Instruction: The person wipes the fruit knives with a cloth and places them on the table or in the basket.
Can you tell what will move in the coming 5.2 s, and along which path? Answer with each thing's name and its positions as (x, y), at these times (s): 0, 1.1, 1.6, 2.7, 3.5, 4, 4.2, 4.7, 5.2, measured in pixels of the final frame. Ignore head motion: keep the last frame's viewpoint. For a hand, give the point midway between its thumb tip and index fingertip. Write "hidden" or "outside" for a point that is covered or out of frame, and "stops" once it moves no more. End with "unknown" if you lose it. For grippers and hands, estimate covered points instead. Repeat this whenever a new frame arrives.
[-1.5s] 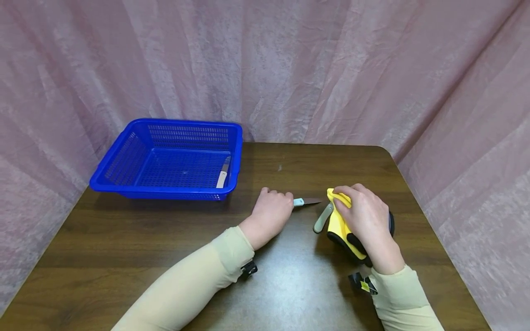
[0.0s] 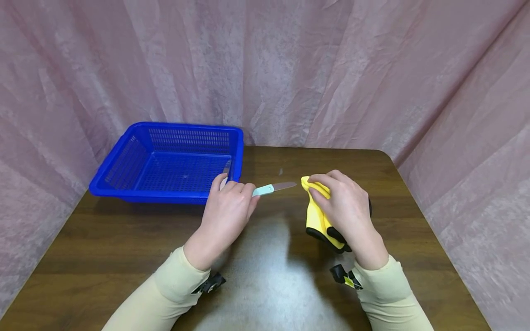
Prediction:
fruit knife with light blue handle: (265, 190) (258, 184) (260, 184) (262, 185) (259, 182) (258, 180) (257, 180) (258, 180) (260, 184)
yellow cloth with black trim: (326, 215) (303, 210) (299, 209) (300, 210) (307, 206) (312, 205) (314, 204) (312, 204) (296, 211)
left hand: (252, 194) (244, 189) (246, 189) (248, 188) (245, 186) (243, 184) (243, 183) (243, 184) (246, 187)
right hand: (308, 186) (282, 182) (278, 181) (279, 182) (287, 178) (292, 175) (295, 174) (293, 174) (274, 183)

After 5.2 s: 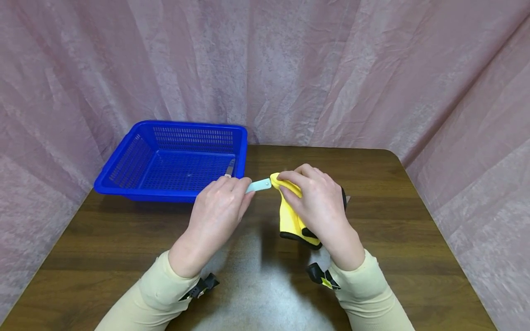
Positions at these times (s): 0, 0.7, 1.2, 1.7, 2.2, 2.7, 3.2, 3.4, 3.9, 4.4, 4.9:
yellow cloth with black trim: (299, 212) (304, 212) (309, 209) (313, 207) (316, 207) (313, 205) (299, 212) (299, 213) (301, 212) (305, 211) (310, 209)
right hand: (277, 183) (282, 182) (288, 179) (295, 177) (298, 175) (293, 175) (277, 183) (276, 184) (278, 185) (284, 182) (289, 179)

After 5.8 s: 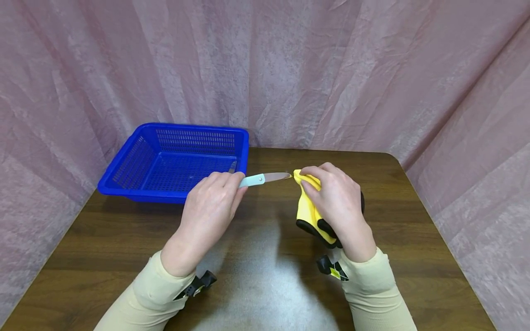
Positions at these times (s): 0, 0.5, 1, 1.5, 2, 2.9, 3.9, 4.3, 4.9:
fruit knife with light blue handle: (257, 179) (256, 180) (256, 181) (256, 184) (255, 183) (254, 188) (261, 194) stops
yellow cloth with black trim: (317, 209) (318, 206) (321, 204) (321, 205) (320, 205) (316, 206) (300, 219) stops
left hand: (242, 182) (241, 184) (239, 185) (238, 190) (237, 190) (243, 193) (250, 199) stops
right hand: (300, 178) (302, 175) (305, 173) (304, 173) (303, 173) (299, 175) (275, 192) stops

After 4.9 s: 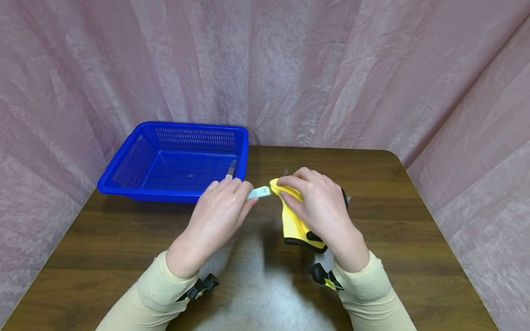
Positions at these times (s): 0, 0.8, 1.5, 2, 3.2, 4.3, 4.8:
yellow cloth with black trim: (302, 216) (310, 212) (313, 210) (313, 207) (301, 216) (314, 209) (316, 208)
right hand: (277, 189) (288, 183) (295, 180) (296, 176) (278, 189) (294, 180) (298, 178)

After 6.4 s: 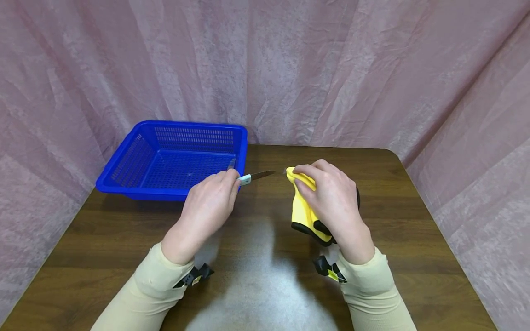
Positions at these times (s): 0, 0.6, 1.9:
fruit knife with light blue handle: (243, 180) (235, 178) (201, 162)
yellow cloth with black trim: (312, 207) (309, 208) (293, 206)
left hand: (234, 183) (229, 180) (193, 167)
right hand: (294, 177) (288, 179) (272, 181)

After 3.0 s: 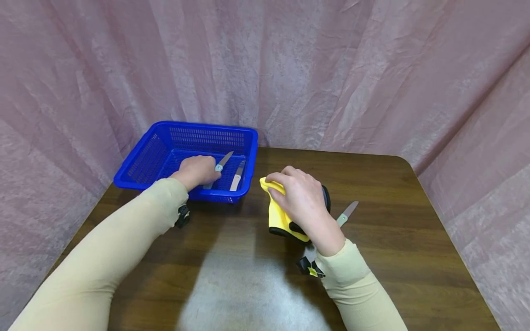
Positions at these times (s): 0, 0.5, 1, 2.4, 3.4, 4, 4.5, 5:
fruit knife with light blue handle: (218, 169) (219, 175) (222, 178) (222, 178) (221, 180) hidden hidden hidden
yellow cloth with black trim: (288, 211) (290, 212) (292, 213) (297, 214) (313, 214) (329, 216) (345, 219) (363, 222)
left hand: (212, 175) (215, 179) (217, 183) (218, 180) (226, 157) (238, 157) (250, 159) (262, 164)
right hand: (266, 186) (267, 187) (268, 188) (274, 189) (291, 189) (309, 188) (326, 189) (345, 192)

